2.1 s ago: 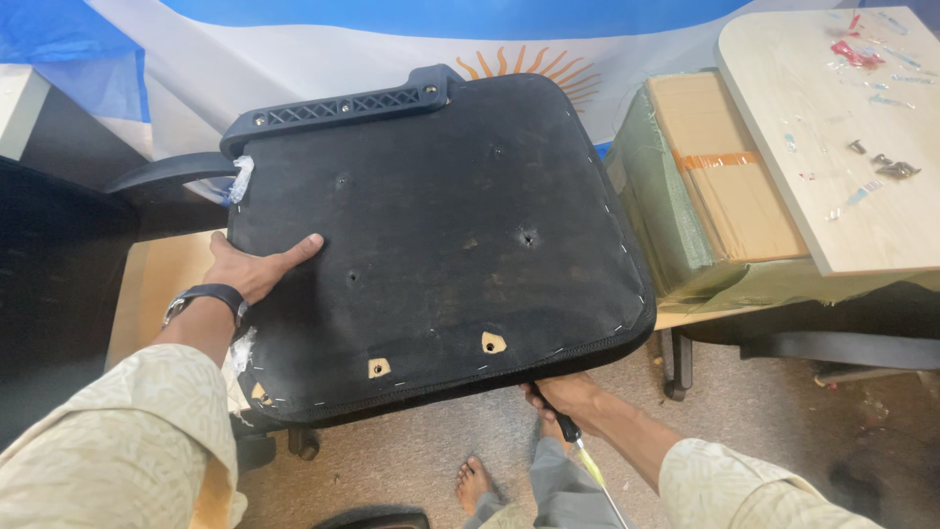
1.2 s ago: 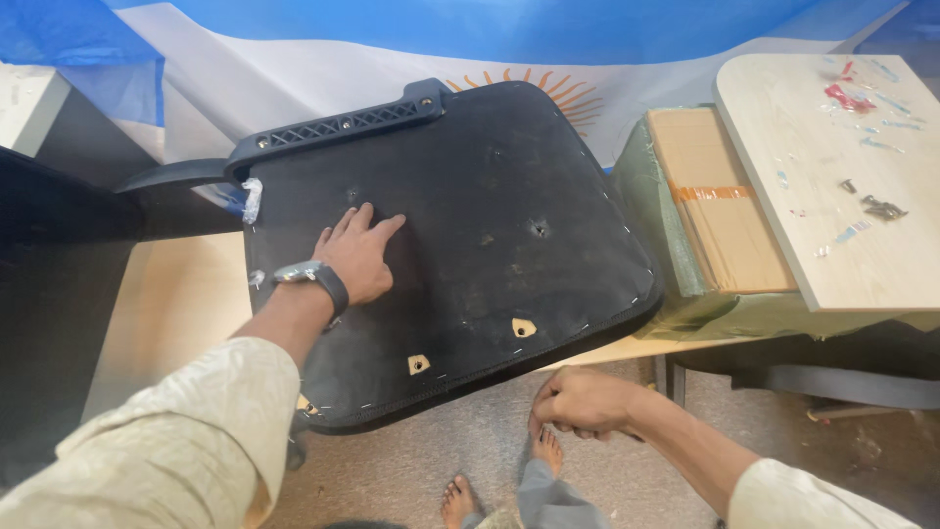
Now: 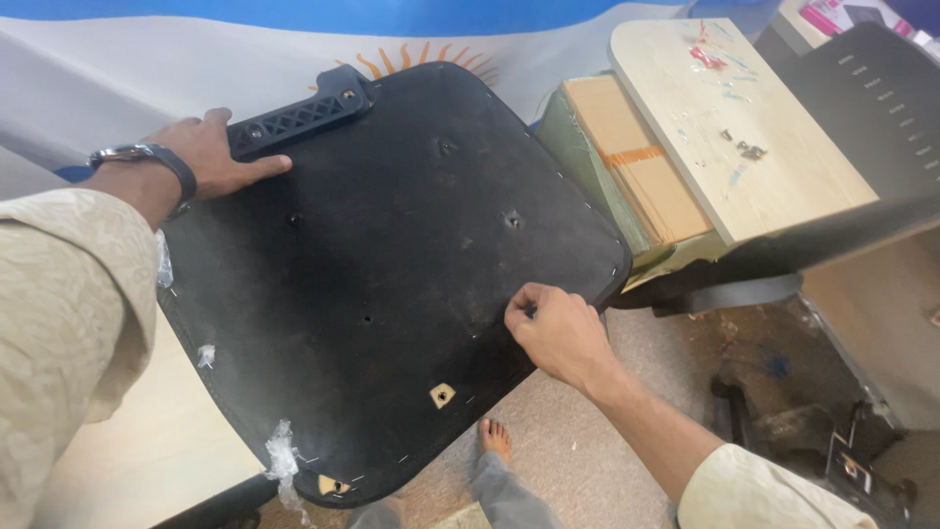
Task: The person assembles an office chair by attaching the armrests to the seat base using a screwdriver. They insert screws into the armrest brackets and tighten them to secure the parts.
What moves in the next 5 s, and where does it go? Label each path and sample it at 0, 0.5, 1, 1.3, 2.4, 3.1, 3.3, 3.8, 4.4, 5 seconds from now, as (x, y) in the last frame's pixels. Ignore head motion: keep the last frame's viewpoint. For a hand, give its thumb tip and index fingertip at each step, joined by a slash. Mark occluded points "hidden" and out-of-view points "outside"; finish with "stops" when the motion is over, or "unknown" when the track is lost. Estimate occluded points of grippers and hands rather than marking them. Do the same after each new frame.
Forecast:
black chair seat with attached armrest: (394, 272) (394, 285) (360, 294) (367, 298) (389, 282) (397, 288) (395, 285) (399, 291) (400, 273) (383, 268)
black-handled screwdriver with yellow band: (530, 312) (469, 343) (461, 358) (464, 357) (537, 301) (495, 321) (506, 378) outside (602, 499) (611, 442)
left hand: (286, 167)/(221, 121) (282, 198)/(239, 190) (262, 192)/(247, 224) (247, 198)/(241, 239) (209, 313)/(196, 344) (225, 201)/(158, 229) (226, 194)/(240, 234) (227, 198)/(207, 249) (217, 211)/(212, 265) (187, 234)/(204, 275)
right hand: (514, 313)/(517, 314) (447, 342)/(448, 342) (444, 357)/(445, 360) (453, 353)/(457, 357) (483, 246)/(485, 247) (482, 324)/(484, 325) (479, 428)/(480, 444) (479, 514)/(491, 507) (534, 437)/(554, 436) (571, 363)/(603, 364)

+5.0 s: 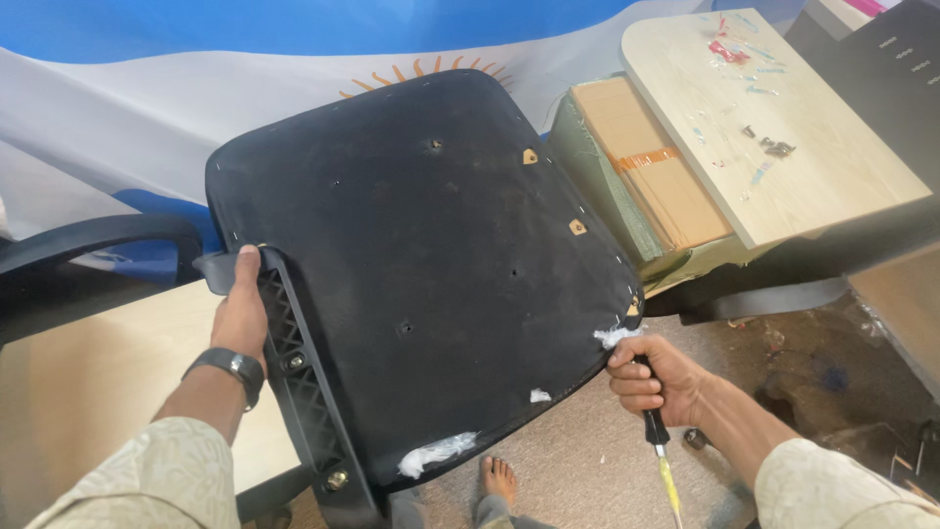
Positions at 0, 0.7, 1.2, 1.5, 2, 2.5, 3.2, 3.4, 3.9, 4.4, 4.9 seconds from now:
black chair seat with attached armrest: (426, 272) (427, 254) (415, 264) (404, 270) (395, 268) (410, 275) (410, 275) (410, 272) (368, 264) (342, 255) (373, 254)
black-handled screwdriver with yellow band: (658, 438) (705, 307) (489, 373) (437, 376) (431, 378) (433, 385) (452, 384) (458, 385) (453, 392) (393, 445) (431, 457)
left hand: (246, 247)/(257, 284) (265, 283)/(179, 326) (309, 281)/(335, 265) (339, 306)/(349, 306) (325, 330)/(346, 305) (299, 314)/(312, 308) (273, 312)/(324, 274) (282, 314)/(338, 283) (280, 326)/(333, 292) (330, 338)/(334, 278) (357, 324)/(351, 268)
right hand: (613, 360)/(646, 360) (632, 307)/(643, 316) (398, 323)/(391, 288) (329, 339)/(365, 265) (328, 320)/(362, 276) (375, 320)/(376, 293) (413, 296)/(412, 267) (419, 296)/(420, 264) (443, 288)/(454, 249) (427, 338)/(445, 310) (484, 382)/(487, 355)

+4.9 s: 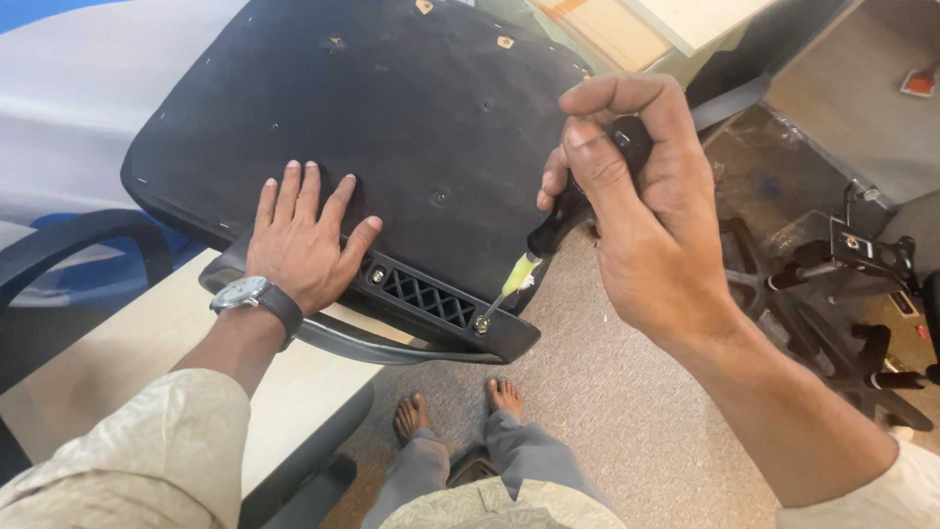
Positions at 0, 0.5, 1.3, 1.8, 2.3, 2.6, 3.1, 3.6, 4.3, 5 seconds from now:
black chair seat with attached armrest: (370, 150) (384, 152) (402, 166) (405, 161) (397, 167) (401, 174) (380, 159) (411, 165) (406, 167) (407, 158)
black-handled screwdriver with yellow band: (545, 240) (621, 233) (625, 279) (583, 302) (543, 285) (527, 282) (537, 251) (558, 249) (584, 239) (566, 238)
left hand: (376, 223)/(347, 174) (384, 219)/(340, 165) (392, 222)/(348, 167) (392, 219)/(352, 164) (322, 244)/(352, 153) (327, 248)/(359, 158) (309, 234)/(337, 161) (321, 208)/(327, 185) (294, 217)/(298, 182) (387, 217)/(336, 164)
right hand: (587, 142)/(580, 120) (674, 147)/(680, 143) (658, 201)/(672, 206) (614, 267)/(565, 235) (572, 253)/(530, 227) (544, 241)/(504, 218) (580, 197)/(540, 160) (591, 186)/(550, 153) (622, 173)/(581, 152) (588, 195)/(536, 118)

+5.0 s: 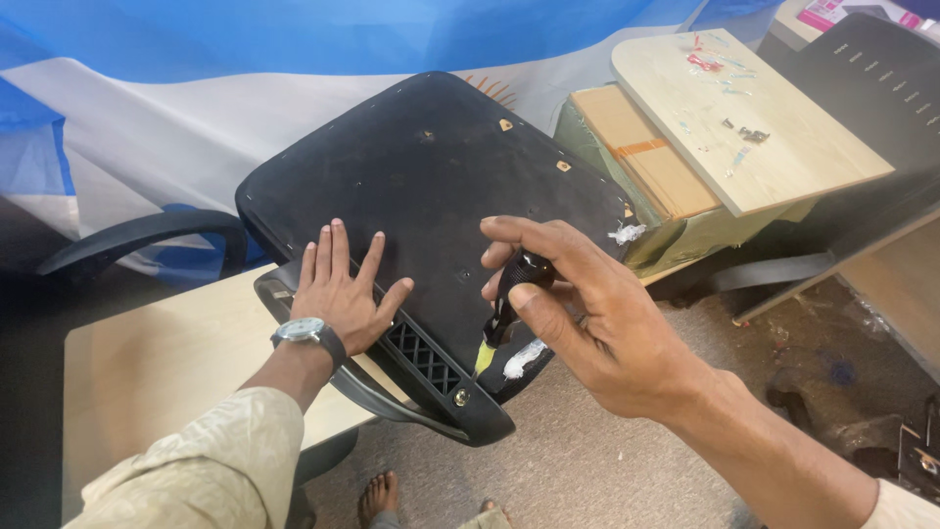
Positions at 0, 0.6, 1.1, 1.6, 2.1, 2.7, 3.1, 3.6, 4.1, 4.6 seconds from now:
black-handled screwdriver with yellow band: (496, 326) (486, 331) (482, 344) (473, 340) (451, 364) (464, 352) (467, 339) (470, 362) (468, 346) (463, 350)
left hand: (402, 282)/(375, 230) (414, 290)/(372, 236) (415, 290)/(372, 234) (413, 283)/(371, 234) (425, 306)/(378, 236) (425, 308)/(377, 237) unknown
right hand: (520, 295)/(492, 228) (511, 308)/(495, 225) (505, 337)/(486, 256) (456, 336)/(469, 262) (466, 374)/(421, 314) (476, 359)/(444, 281) (469, 358)/(466, 285) (497, 378)/(469, 308) (488, 354)/(480, 291) (469, 361)/(446, 294)

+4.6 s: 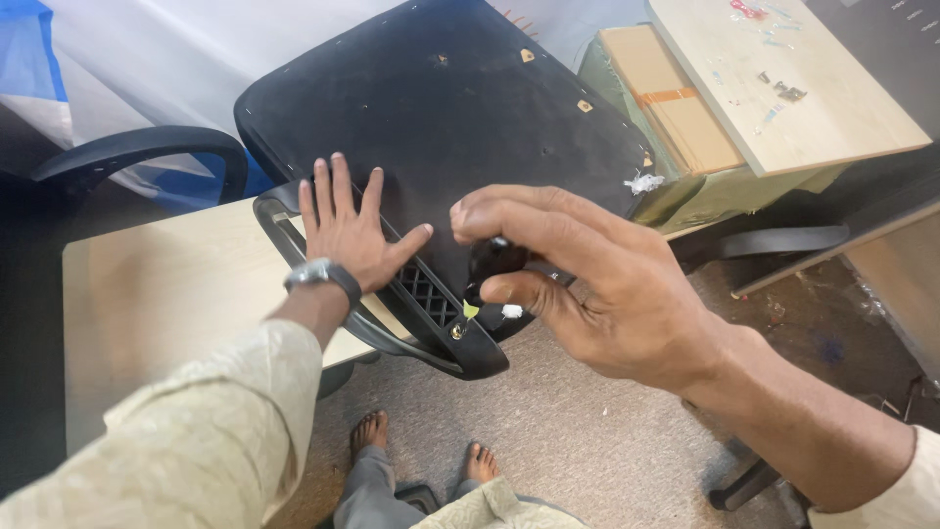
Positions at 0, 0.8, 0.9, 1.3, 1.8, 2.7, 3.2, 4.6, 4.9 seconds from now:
black-handled screwdriver with yellow band: (479, 287) (479, 285) (478, 278) (486, 272) (502, 273) (493, 268) (519, 249) (504, 262) (506, 273)
left hand: (428, 231)/(371, 165) (443, 285)/(423, 290) (443, 285)/(423, 294) (446, 287)/(421, 298) (439, 290)/(414, 286) (481, 301)/(492, 238) (514, 303)/(515, 276) (503, 303)/(494, 262) (504, 308)/(490, 268)
right hand: (484, 300)/(465, 221) (482, 301)/(476, 226) (480, 284)/(481, 203) (466, 284)/(478, 212) (515, 260)/(509, 191) (501, 284)/(468, 221) (489, 275)/(526, 205) (511, 288)/(497, 217) (515, 291)/(494, 228)

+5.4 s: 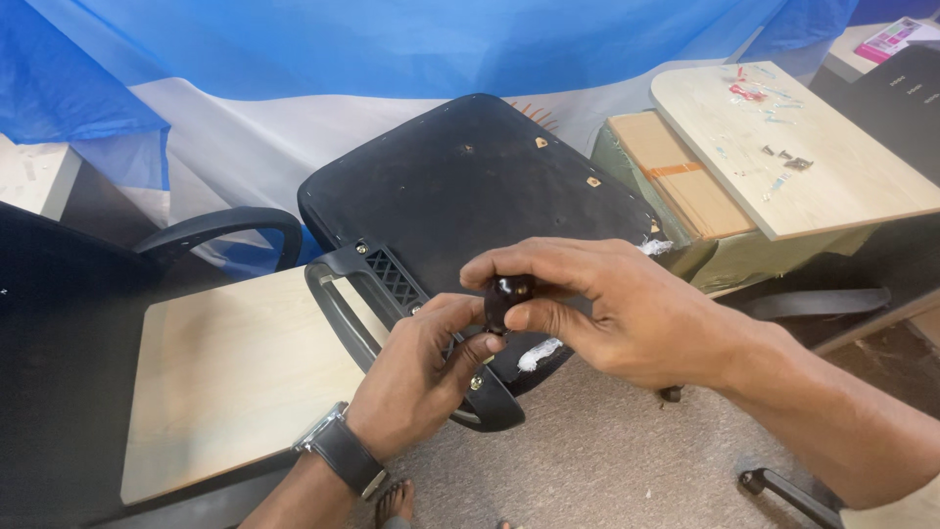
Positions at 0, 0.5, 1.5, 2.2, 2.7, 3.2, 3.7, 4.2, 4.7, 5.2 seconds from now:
black-handled screwdriver with yellow band: (501, 310) (515, 290) (496, 321) (500, 320) (503, 310) (505, 287) stops
left hand: (503, 342)/(503, 316) (512, 355)/(473, 320) (517, 354)/(483, 338) (504, 351)/(504, 314) (488, 359)/(497, 299) (502, 329)/(504, 289) (502, 329)/(508, 297) stops
right hand: (505, 323)/(467, 275) (500, 309)/(501, 242) (518, 331)/(476, 284) (527, 325)/(482, 276) (503, 323)/(510, 262) (505, 299)/(502, 241) (497, 302)/(503, 242) (496, 306)/(507, 244) (495, 308)/(508, 246) (493, 313)/(506, 252)

